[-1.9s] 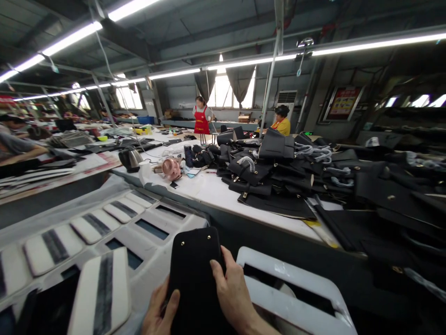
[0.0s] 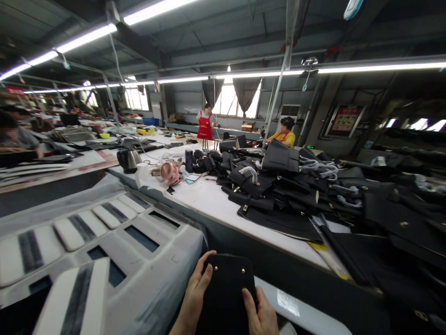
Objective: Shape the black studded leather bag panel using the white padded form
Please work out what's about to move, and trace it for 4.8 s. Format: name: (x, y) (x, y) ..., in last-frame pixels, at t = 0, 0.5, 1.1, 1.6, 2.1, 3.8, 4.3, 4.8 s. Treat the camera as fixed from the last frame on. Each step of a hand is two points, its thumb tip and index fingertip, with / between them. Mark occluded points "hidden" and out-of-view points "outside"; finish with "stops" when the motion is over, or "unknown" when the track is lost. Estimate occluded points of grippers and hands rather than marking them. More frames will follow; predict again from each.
black studded leather bag panel: (226, 300) (227, 302) (226, 334) (219, 316) (231, 308) outside outside outside
left hand: (209, 265)/(213, 254) (214, 263)/(217, 255) (220, 271)/(225, 269) (226, 275)/(233, 268) (231, 290)/(243, 278) (233, 277)/(235, 267) (193, 268)/(214, 259) (217, 312)/(205, 286)
right hand: (247, 290)/(246, 298) (233, 270)/(232, 261) (242, 301)/(235, 314) (230, 284)/(224, 290) (237, 318)/(228, 322) outside (221, 272)/(219, 275) (219, 267)/(217, 271)

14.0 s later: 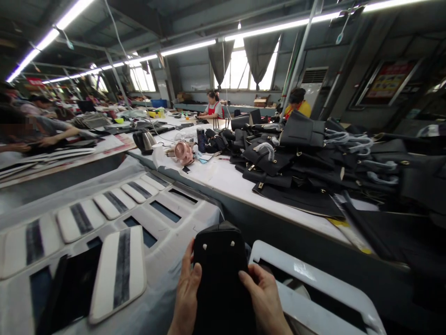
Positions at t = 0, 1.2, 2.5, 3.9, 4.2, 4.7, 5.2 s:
black studded leather bag panel: (222, 287) (221, 291) (217, 306) outside outside (240, 323) (218, 293)
white padded form in black bag body: hidden hidden (218, 263) (228, 284) (228, 287) (224, 278) hidden
left hand: (196, 260)/(192, 241) (194, 240)/(206, 248) (219, 263)/(222, 235) (227, 268)/(231, 242) (228, 268)/(230, 241) (220, 257)/(224, 239) (191, 234)/(210, 240)
right hand: (240, 269)/(241, 279) (233, 258)/(228, 236) (233, 306)/(221, 309) outside outside (252, 325)/(250, 314) (245, 285)/(247, 289)

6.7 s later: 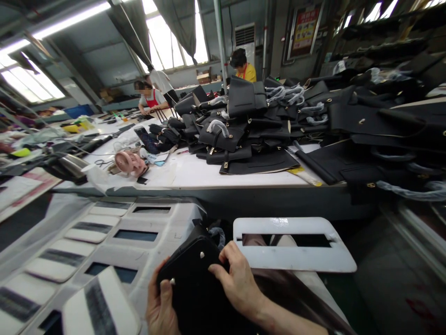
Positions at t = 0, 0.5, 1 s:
black studded leather bag panel: (199, 293) (204, 303) (203, 301)
left hand: (166, 276)/(164, 264) (171, 288)/(166, 274) (175, 298)/(176, 294)
right hand: (216, 266)/(223, 267) (218, 259)/(225, 267) (211, 260)/(220, 256)

